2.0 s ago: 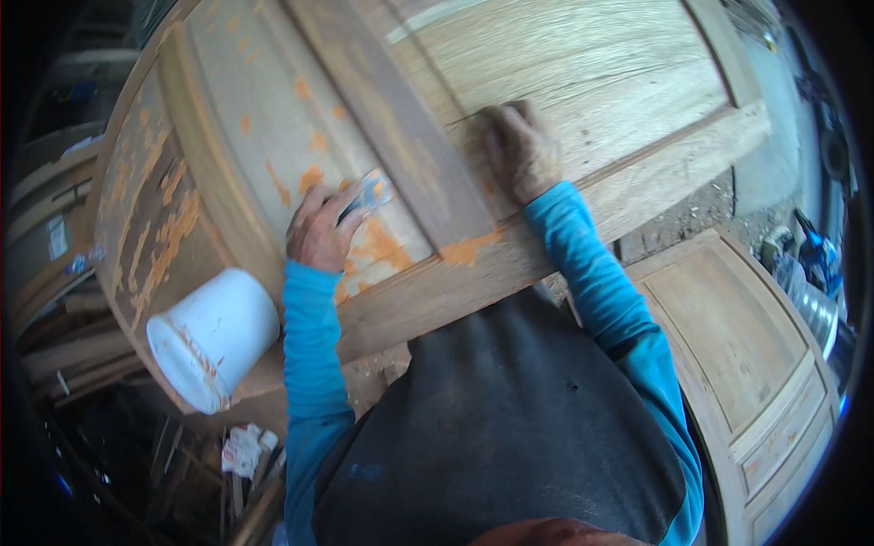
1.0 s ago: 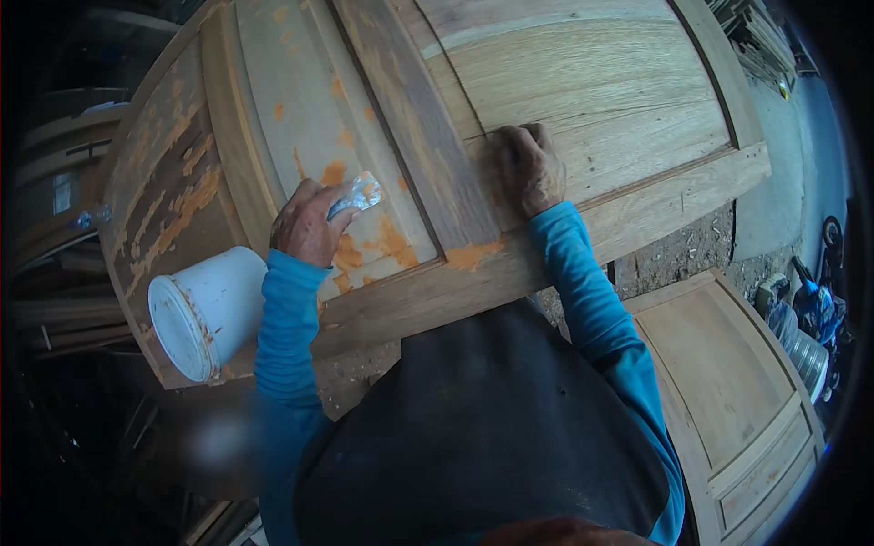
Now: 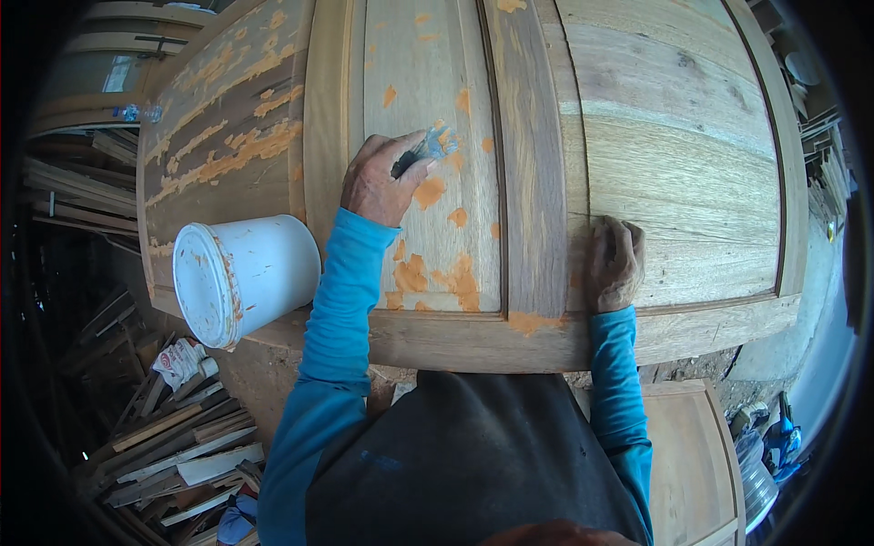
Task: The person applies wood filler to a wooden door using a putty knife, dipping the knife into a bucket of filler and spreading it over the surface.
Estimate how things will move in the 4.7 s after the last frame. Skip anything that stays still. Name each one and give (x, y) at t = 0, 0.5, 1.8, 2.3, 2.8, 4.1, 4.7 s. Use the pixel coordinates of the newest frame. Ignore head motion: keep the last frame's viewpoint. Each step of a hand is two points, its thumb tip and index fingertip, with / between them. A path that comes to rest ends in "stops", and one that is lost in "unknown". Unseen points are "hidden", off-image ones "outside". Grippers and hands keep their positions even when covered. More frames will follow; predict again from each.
metal putty knife: (426, 149) (428, 152) (455, 107) (465, 93) (459, 96) (461, 240) (366, 230)
left hand: (428, 165)/(419, 134) (429, 174)/(418, 137) (438, 114)/(449, 94) (453, 98)/(466, 78) (444, 105)/(459, 84) (386, 343)/(364, 300) (251, 310)/(191, 266)
right hand: (603, 229)/(609, 218) (603, 241)/(610, 228) (597, 236)/(604, 223) (595, 237)/(602, 224) (596, 238)/(603, 225) (452, 277)/(460, 251) (365, 267)/(382, 249)

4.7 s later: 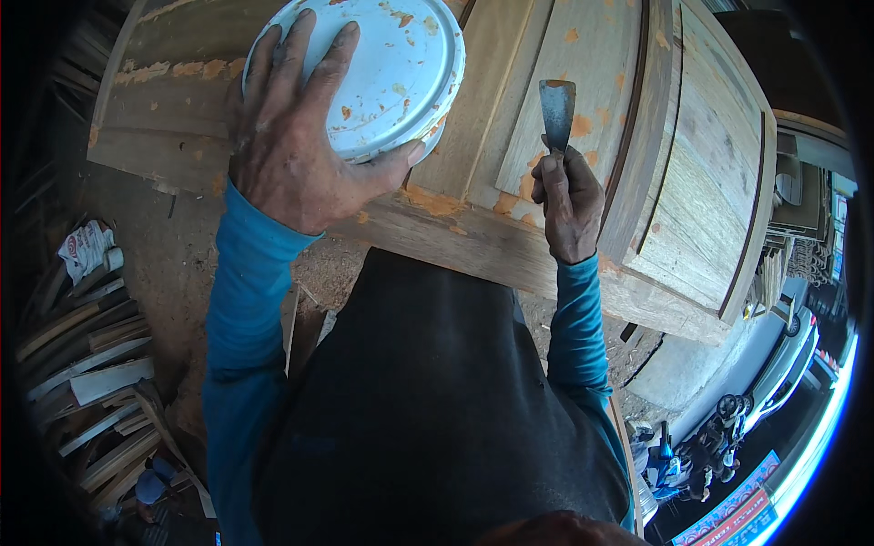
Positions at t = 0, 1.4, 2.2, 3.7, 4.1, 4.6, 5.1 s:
metal putty knife: (557, 126) hidden (477, 82) (506, 192) (506, 193) (508, 191) (513, 178)
white round bucket lid: (358, 71) (220, 108) (245, 62) (387, 98) stops
left hand: (382, 141)/(363, 23) (173, 170)/outside (193, 100)/(216, 41) (371, 121)/(329, 57) (362, 119)/(325, 57) (352, 116)/(324, 58) (356, 114)/(327, 60)
right hand: (552, 157)/(543, 149) (411, 68)/(407, 54) (516, 116)/(506, 97) (538, 216)/(520, 197) (540, 216)/(524, 199) (539, 213)/(525, 194) (541, 205)/(529, 185)

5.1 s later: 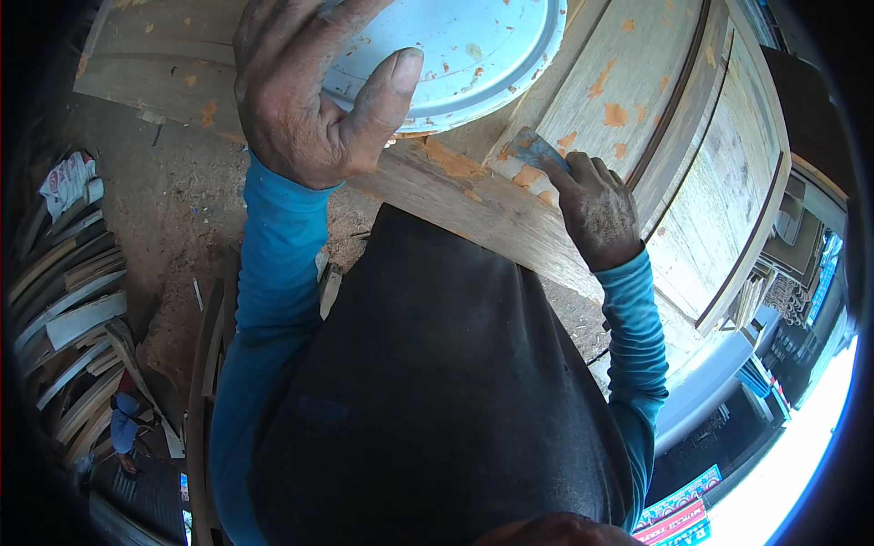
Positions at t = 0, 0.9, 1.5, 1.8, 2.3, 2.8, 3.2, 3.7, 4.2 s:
metal putty knife: (541, 153) (545, 147) (571, 131) (557, 137) (602, 161) (678, 112) (663, 82) (671, 84) (692, 88)
white round bucket lid: (444, 48) (404, 44) (398, 14) (398, 14) outside outside stops
white plastic filler bucket: (409, 64) (409, 64) (409, 64) (409, 64) (393, 24) (345, 29) stops
left hand: (412, 54)/outside (373, 75)/outside (548, 202)/(544, 143) (558, 175)/(546, 129) (444, 114)/(419, 67) (450, 121)/(442, 80) (442, 118)/(434, 82) stops
right hand: (565, 187)/(557, 164) (570, 185)/(562, 158) (578, 162)/(569, 148) (543, 180)/(545, 164) (594, 193)/(595, 172) (687, 142)/(686, 120) (685, 110)/(674, 84) (692, 110)/(682, 89) (706, 116)/(701, 94)

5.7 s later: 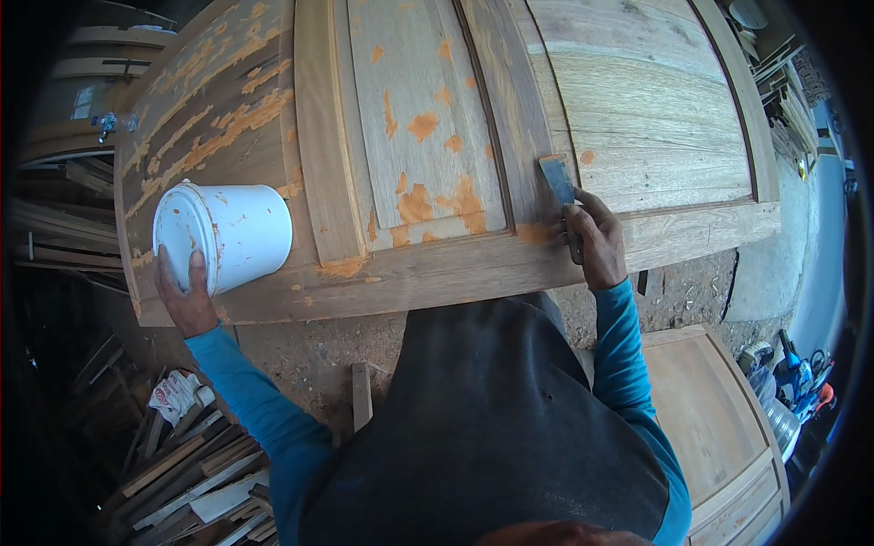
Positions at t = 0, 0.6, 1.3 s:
metal putty knife: (560, 187) (566, 235) (564, 211)
left hand: (200, 255)/(160, 245) (200, 248)/(171, 247) (174, 271)/(157, 256)
right hand: (575, 207)/(568, 192) (593, 255)/(579, 247) (579, 238)/(571, 231)

